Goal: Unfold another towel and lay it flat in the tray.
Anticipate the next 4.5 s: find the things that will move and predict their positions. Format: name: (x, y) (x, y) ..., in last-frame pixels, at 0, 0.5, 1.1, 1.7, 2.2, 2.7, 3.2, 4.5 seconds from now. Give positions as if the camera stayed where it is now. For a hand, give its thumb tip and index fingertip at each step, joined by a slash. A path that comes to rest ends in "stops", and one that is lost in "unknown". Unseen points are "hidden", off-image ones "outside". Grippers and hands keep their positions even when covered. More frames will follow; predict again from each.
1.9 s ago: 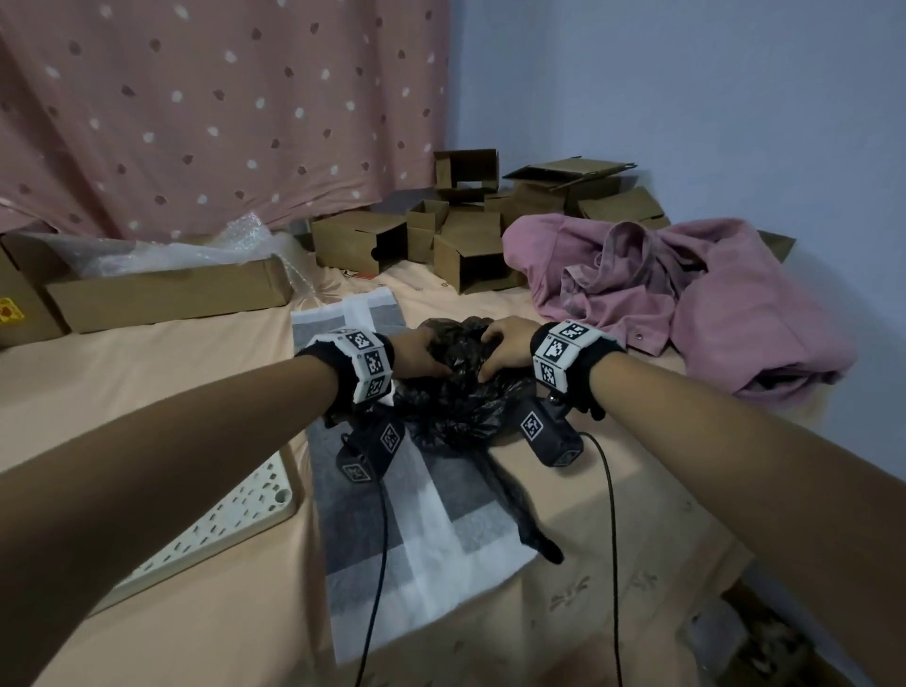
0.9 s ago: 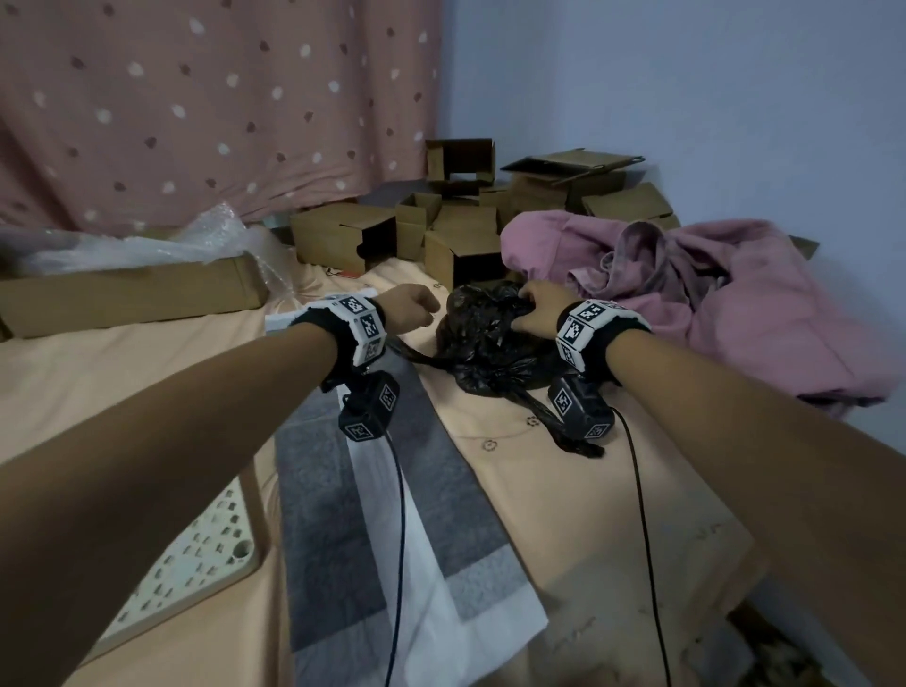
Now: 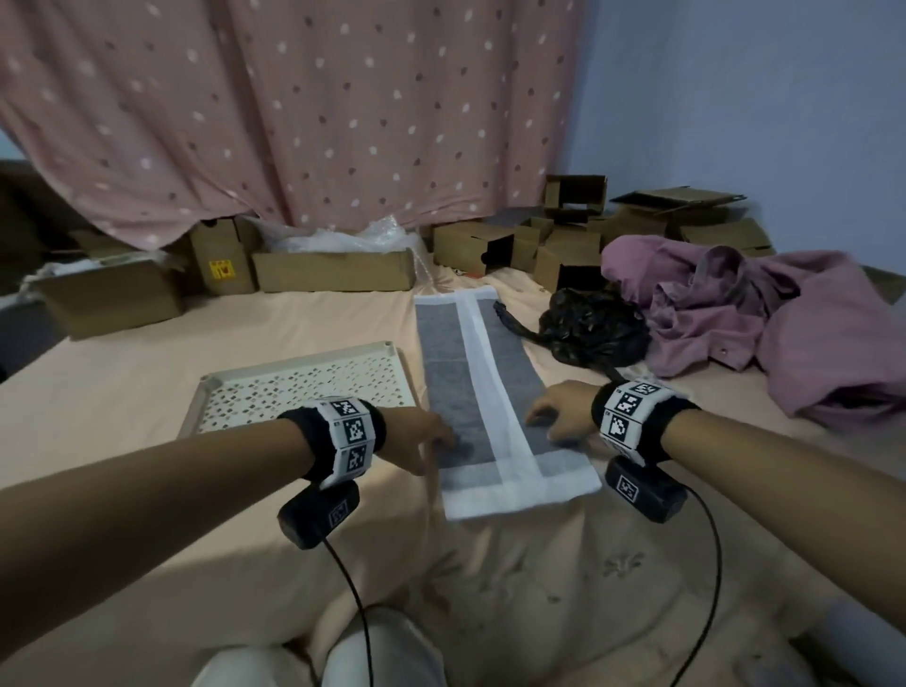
gray and white towel: (491, 397) (490, 397) (487, 380) (483, 376) (481, 370) stops
left hand: (427, 464)/(450, 439) (447, 492)/(439, 475) (448, 446)/(437, 449) (445, 419)/(430, 432) (446, 376)/(433, 355) (459, 430)/(457, 430) (455, 444)/(448, 440) (450, 443)/(433, 443)
right hand: (556, 433)/(528, 419) (589, 483)/(556, 450) (573, 474)/(581, 450) (564, 441)/(567, 429) (542, 387)/(552, 384) (503, 430)/(505, 430) (489, 437)/(495, 442) (529, 431)/(525, 433)

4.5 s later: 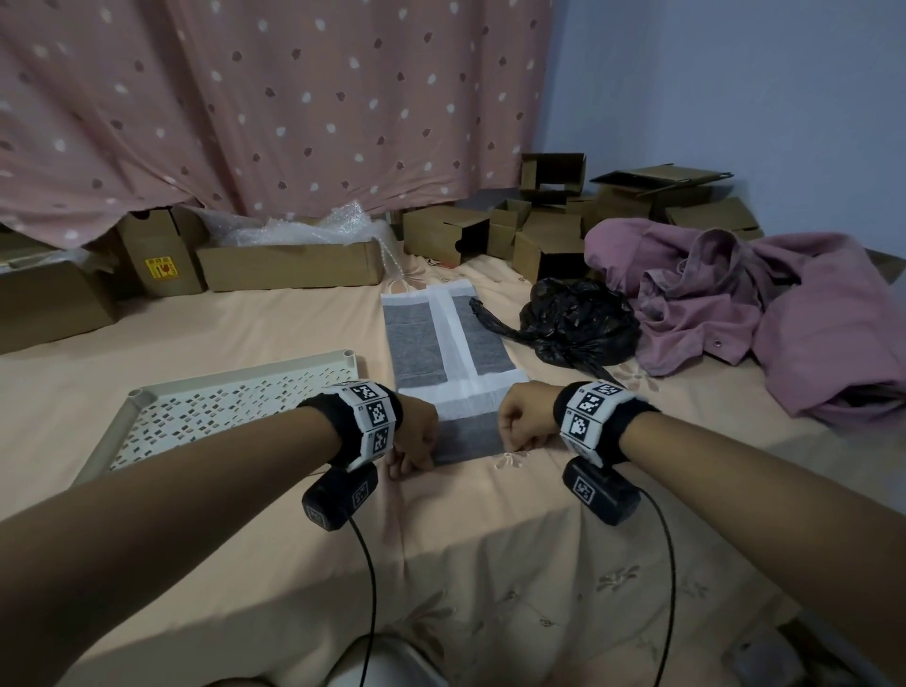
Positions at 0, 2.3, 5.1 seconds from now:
gray and white towel: (453, 371) (447, 413) (456, 441)
left hand: (427, 466)/(407, 469) (379, 340)/(359, 336) (361, 366)/(354, 368)
right hand: (515, 447)/(511, 450) (468, 326)/(472, 324) (421, 359)/(413, 358)

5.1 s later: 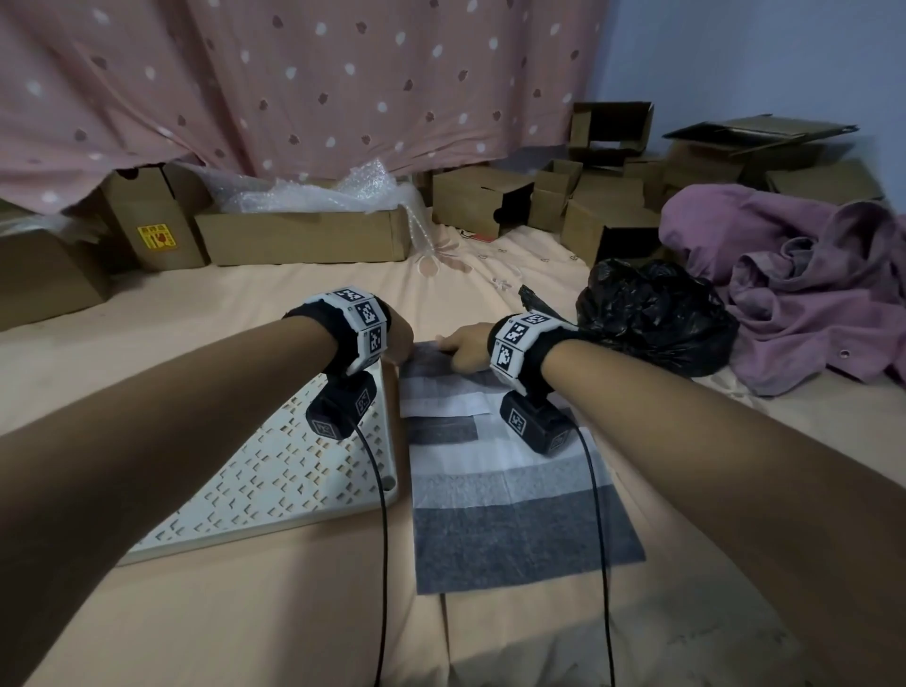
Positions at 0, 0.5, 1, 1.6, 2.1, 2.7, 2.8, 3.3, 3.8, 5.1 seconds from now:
gray and white towel: (498, 460) (505, 455) (502, 449) (487, 436) (492, 438) (533, 386) (546, 366) (562, 355) (571, 453) (253, 392)
right hand: (459, 362)/(448, 357) (517, 360)/(495, 336) (506, 385)/(496, 368) (532, 585)/(506, 523) (550, 556)/(475, 502) (587, 389)/(566, 388) (611, 367)/(588, 362) (697, 338)/(672, 338) (687, 426)/(671, 427) (381, 362)/(387, 359)

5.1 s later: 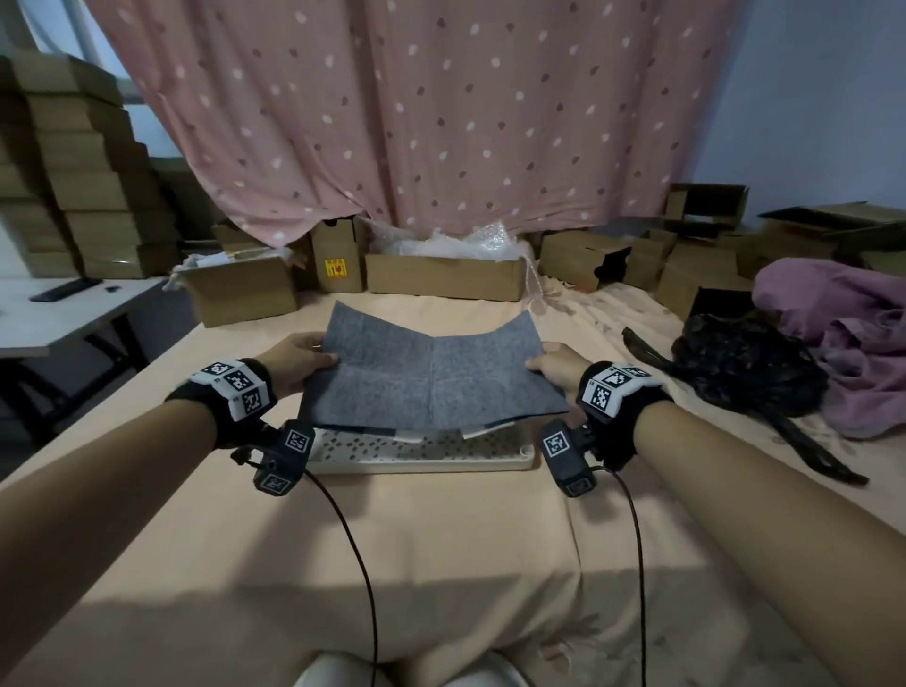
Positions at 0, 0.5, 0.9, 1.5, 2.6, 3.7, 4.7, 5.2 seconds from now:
gray and white towel: (432, 375) (413, 406) (409, 413) (413, 413) (435, 445) stops
left hand: (334, 360)/(349, 349) (320, 388)/(335, 382) (319, 400)/(326, 398) (320, 403)/(321, 408) (316, 466)/(312, 474) (331, 474)/(306, 470) (329, 500)/(330, 507) (330, 480)/(345, 416)
right hand: (521, 367)/(521, 367) (500, 393)/(496, 383) (496, 401)/(493, 396) (501, 392)/(502, 384) (550, 444)/(562, 443) (554, 464)/(560, 443) (565, 501)/(559, 496) (551, 469)/(533, 411)

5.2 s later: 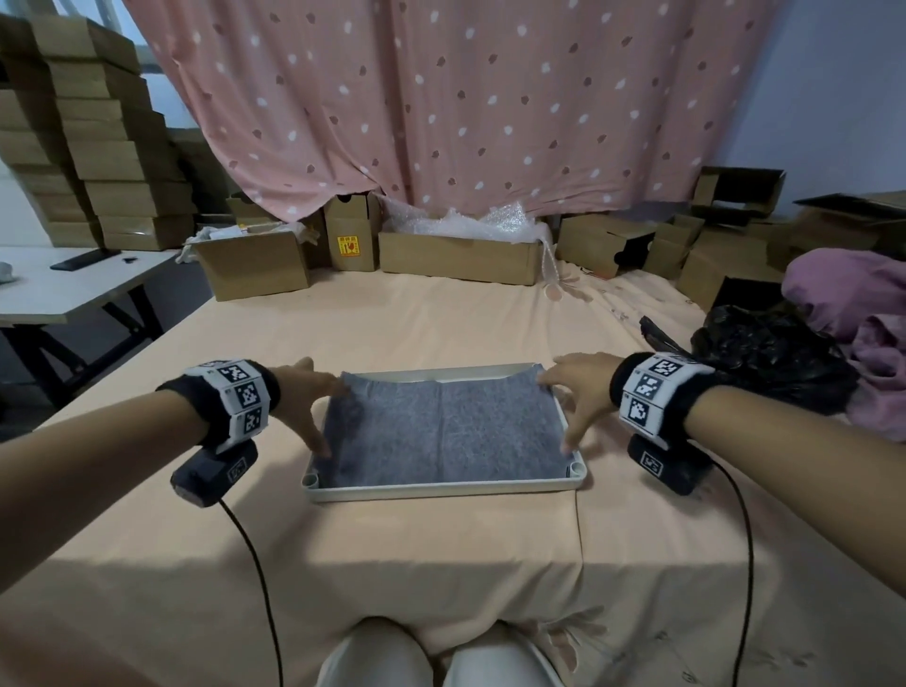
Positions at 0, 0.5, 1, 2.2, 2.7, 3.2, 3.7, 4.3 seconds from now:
left hand: (334, 458)/(351, 394) (342, 479)/(334, 420) (351, 460)/(342, 411) (330, 473)/(371, 392) (325, 479)/(370, 392) (322, 484)/(324, 488) (319, 455)/(332, 462) (341, 480)/(346, 407)
right hand: (558, 458)/(543, 398) (551, 472)/(555, 409) (542, 467)/(549, 412) (532, 478)/(511, 385) (536, 450)/(517, 383) (569, 498)/(567, 485) (558, 443)/(561, 451) (547, 472)/(533, 396)

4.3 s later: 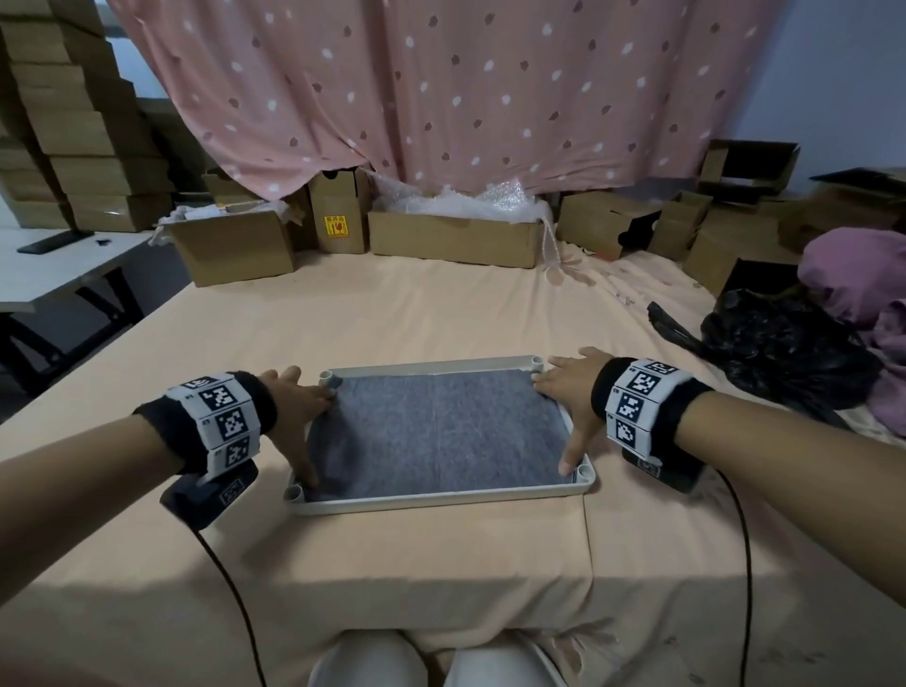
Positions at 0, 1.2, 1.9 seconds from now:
left hand: (329, 486)/(334, 403) (309, 513)/(304, 496) (311, 468)/(329, 453)
right hand: (553, 475)/(536, 389) (587, 500)/(572, 487) (578, 477)/(580, 461)

